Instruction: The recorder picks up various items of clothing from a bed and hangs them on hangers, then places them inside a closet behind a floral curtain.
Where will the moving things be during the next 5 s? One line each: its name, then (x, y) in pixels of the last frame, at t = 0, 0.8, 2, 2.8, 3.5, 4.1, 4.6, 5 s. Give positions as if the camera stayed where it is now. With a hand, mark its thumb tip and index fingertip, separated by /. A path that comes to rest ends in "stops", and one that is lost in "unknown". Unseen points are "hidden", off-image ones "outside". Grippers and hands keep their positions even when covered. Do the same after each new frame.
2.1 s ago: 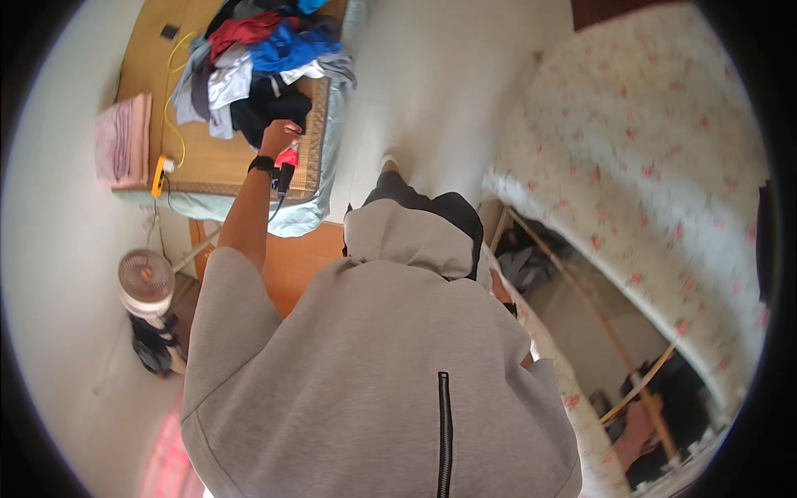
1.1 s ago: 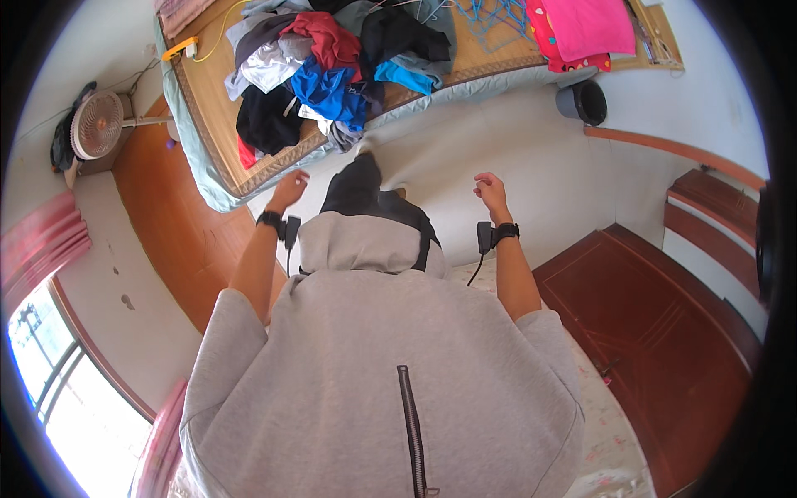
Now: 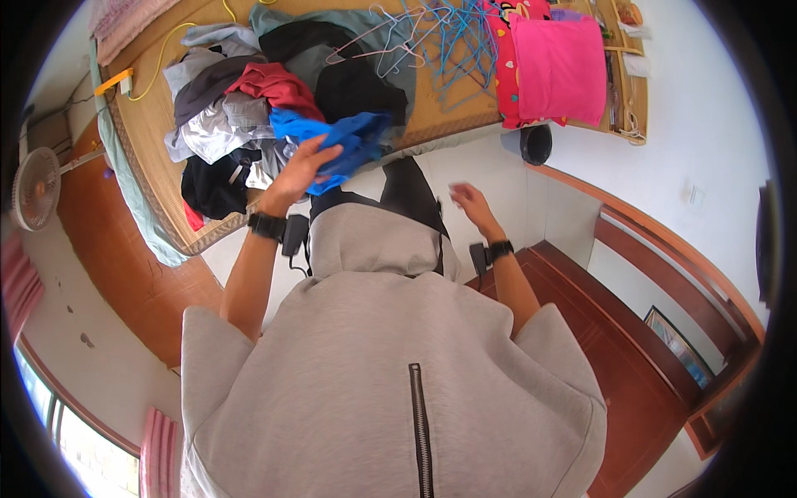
blue number 23 sports jersey: (334, 142) (385, 114) (371, 112) (386, 108) stops
blue wire hanger: hidden hidden hidden (445, 62) (445, 51) (495, 54) (524, 85) (510, 90)
left hand: (338, 147)/(343, 146) (385, 154)/(384, 164) (316, 187)/(317, 176) (342, 227)/(344, 223) (386, 177)/(385, 173) (415, 150)/(412, 146) (481, 108)/(476, 105) (485, 104)/(476, 106)
right hand: (451, 193)/(451, 188) (414, 130)/(408, 104) (436, 131)/(430, 127) (442, 100)/(440, 101) (436, 76)/(441, 75) (488, 65)/(488, 75) (525, 94)/(522, 104) (500, 103)/(497, 111)

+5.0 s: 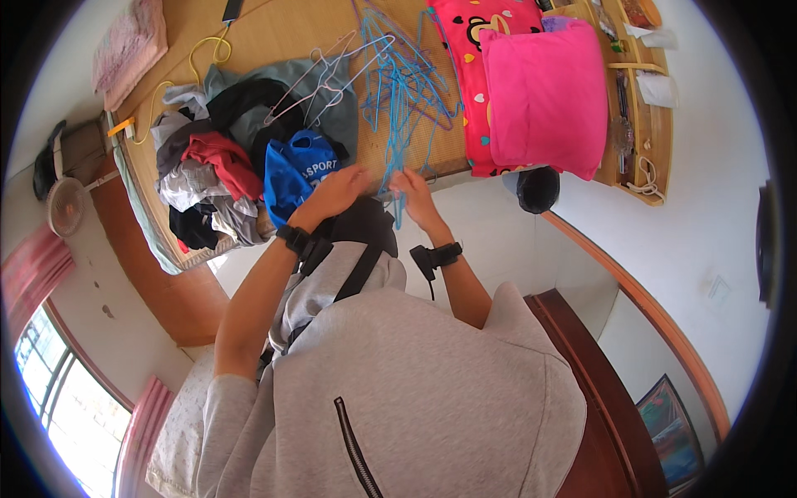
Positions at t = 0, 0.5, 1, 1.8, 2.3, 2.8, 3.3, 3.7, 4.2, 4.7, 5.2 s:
blue number 23 sports jersey: (296, 171) (296, 171) (296, 171) (296, 171) (307, 177) (294, 189) (262, 228) (281, 259) (300, 320) (305, 377) (276, 392)
blue wire hanger: hidden hidden (401, 113) (492, 77) (414, 188) (345, 203) (269, 238) (276, 256) (283, 329) (292, 380) (266, 397)
blue wire hanger: (397, 156) (353, 164) (354, 187) (357, 123) (356, 160) (356, 160) hidden hidden hidden hidden hidden
left hand: (369, 175)/(368, 176) (355, 168)/(358, 173) (350, 190)/(353, 193) (316, 165)/(310, 156) (284, 162)/(276, 143) (266, 199)/(269, 194) (251, 261)/(250, 251) (269, 301)/(268, 294) (278, 346)/(276, 342) (292, 390)/(287, 385) (273, 408)/(267, 406)
right hand: (395, 171)/(394, 180) (366, 176)/(370, 168) (412, 90)/(415, 95) (495, 97)/(486, 111) (428, 205)/(427, 204) (366, 221)/(366, 215) (287, 218)/(284, 212) (288, 218)/(286, 215) (278, 286)/(279, 285) (281, 370)/(278, 366) (248, 386)/(246, 382)

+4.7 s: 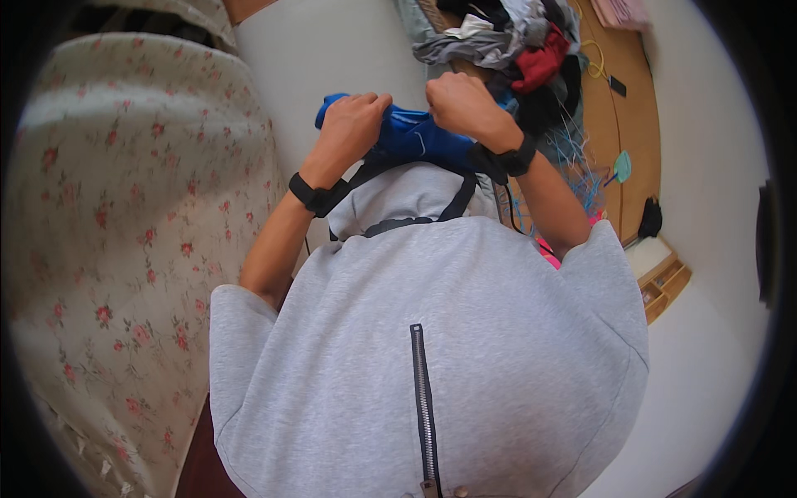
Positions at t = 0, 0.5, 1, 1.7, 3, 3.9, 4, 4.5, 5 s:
blue number 23 sports jersey: (408, 134) (344, 70) outside outside outside (158, 9) (157, 9) (159, 15) (135, 28)
blue wire hanger: (407, 115) (334, 53) outside outside outside outside outside outside hidden
left hand: (374, 108)/(384, 101) (286, 61)/(290, 49) outside outside outside outside outside unknown
right hand: (440, 103)/(442, 99) (380, 28)/(385, 26) outside outside outside outside outside outside (121, 17)/(106, 26)

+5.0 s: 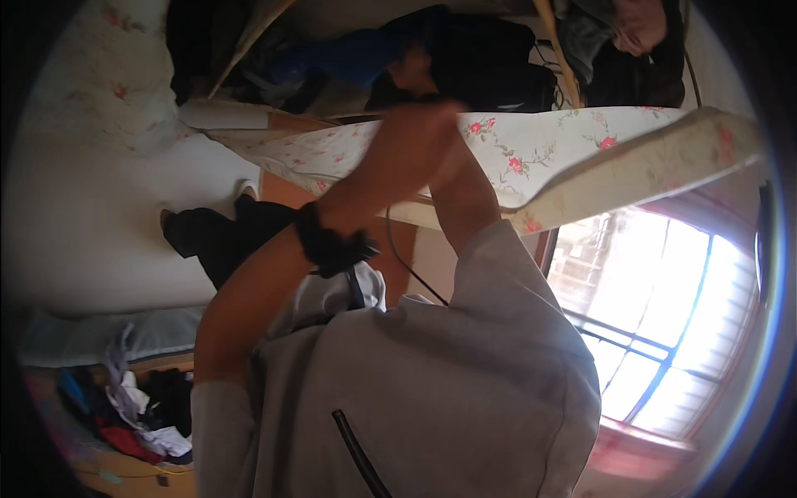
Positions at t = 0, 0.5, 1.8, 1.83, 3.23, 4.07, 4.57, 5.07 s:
blue number 23 sports jersey: (342, 60) (417, 50) (434, 54) (434, 54) hidden hidden hidden hidden
dark red garment: (122, 438) (122, 438) (122, 438) (122, 438) (122, 438) (122, 438) (150, 440) (130, 496)
left hand: (458, 127)/(454, 132) (375, 201)/(363, 206) (226, 206)/(226, 207) (210, 232)/(211, 232) (137, 401)/(137, 393) (127, 418)/(126, 412) (128, 415)/(128, 411) (130, 480)/(134, 477)
right hand: (384, 59)/(401, 37) (445, 62)/(456, 42) (414, 87)/(438, 75) (398, 89)/(418, 80) unknown

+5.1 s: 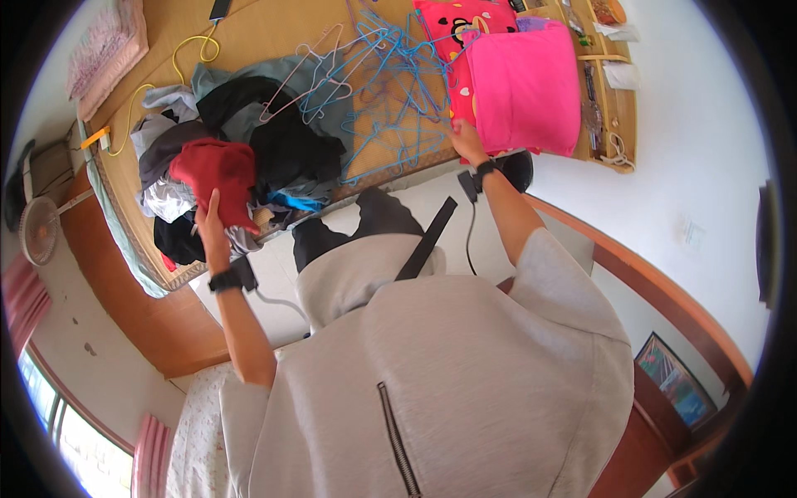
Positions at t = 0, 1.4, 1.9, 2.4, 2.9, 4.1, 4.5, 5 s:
blue wire hanger: (423, 93) (438, 87) (366, 154) (386, 204) (381, 201) (335, 202) (301, 201) (287, 220)
dark red garment: (219, 174) (332, 183) (362, 226) (347, 249) (351, 245) (352, 239) (363, 242) (358, 260)
left hand: (218, 196)/(215, 189) (296, 225)/(290, 210) (304, 264)/(313, 250) (311, 266)/(307, 264) (312, 265)/(305, 266) (316, 257)/(310, 252) (312, 246)/(298, 239) (306, 243)/(293, 241)
right hand: (446, 128)/(451, 123) (489, 80)/(484, 84) (461, 106)/(448, 110) (463, 145)/(456, 153) (462, 149)/(455, 155) (398, 127)/(395, 130) (280, 122)/(286, 105) (257, 174)/(264, 152)

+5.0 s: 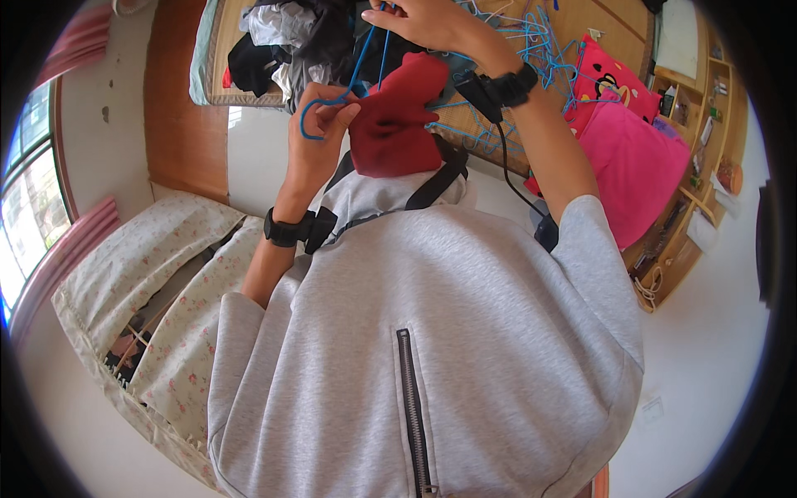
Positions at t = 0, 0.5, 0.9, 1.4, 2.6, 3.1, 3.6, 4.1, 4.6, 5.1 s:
blue wire hanger: (359, 75) (330, 139) (285, 216) (223, 286) (192, 282) (159, 239) (140, 247) (139, 266) (134, 268) (140, 273)
dark red garment: (396, 121) (341, 147) (298, 229) (243, 278) (186, 265) (161, 228) (148, 251) (143, 264) stops
left hand: (358, 104)/(349, 95) (296, 157)/(312, 163) (253, 232)/(264, 238) (213, 297)/(220, 297) (192, 277)/(192, 277) (162, 245)/(163, 243) (155, 264)/(159, 263) (153, 277)/(155, 276) (142, 278)/(145, 279) (148, 284)/(151, 285)
right hand: (367, 19)/(385, 12) (362, 130)/(330, 124) (329, 213)/(307, 201) (265, 239)/(254, 226) (179, 234)/(175, 236) (150, 220)/(152, 214) (135, 239)/(135, 238) (132, 258)/(133, 259) (124, 252)/(126, 252) (127, 256)/(132, 255)

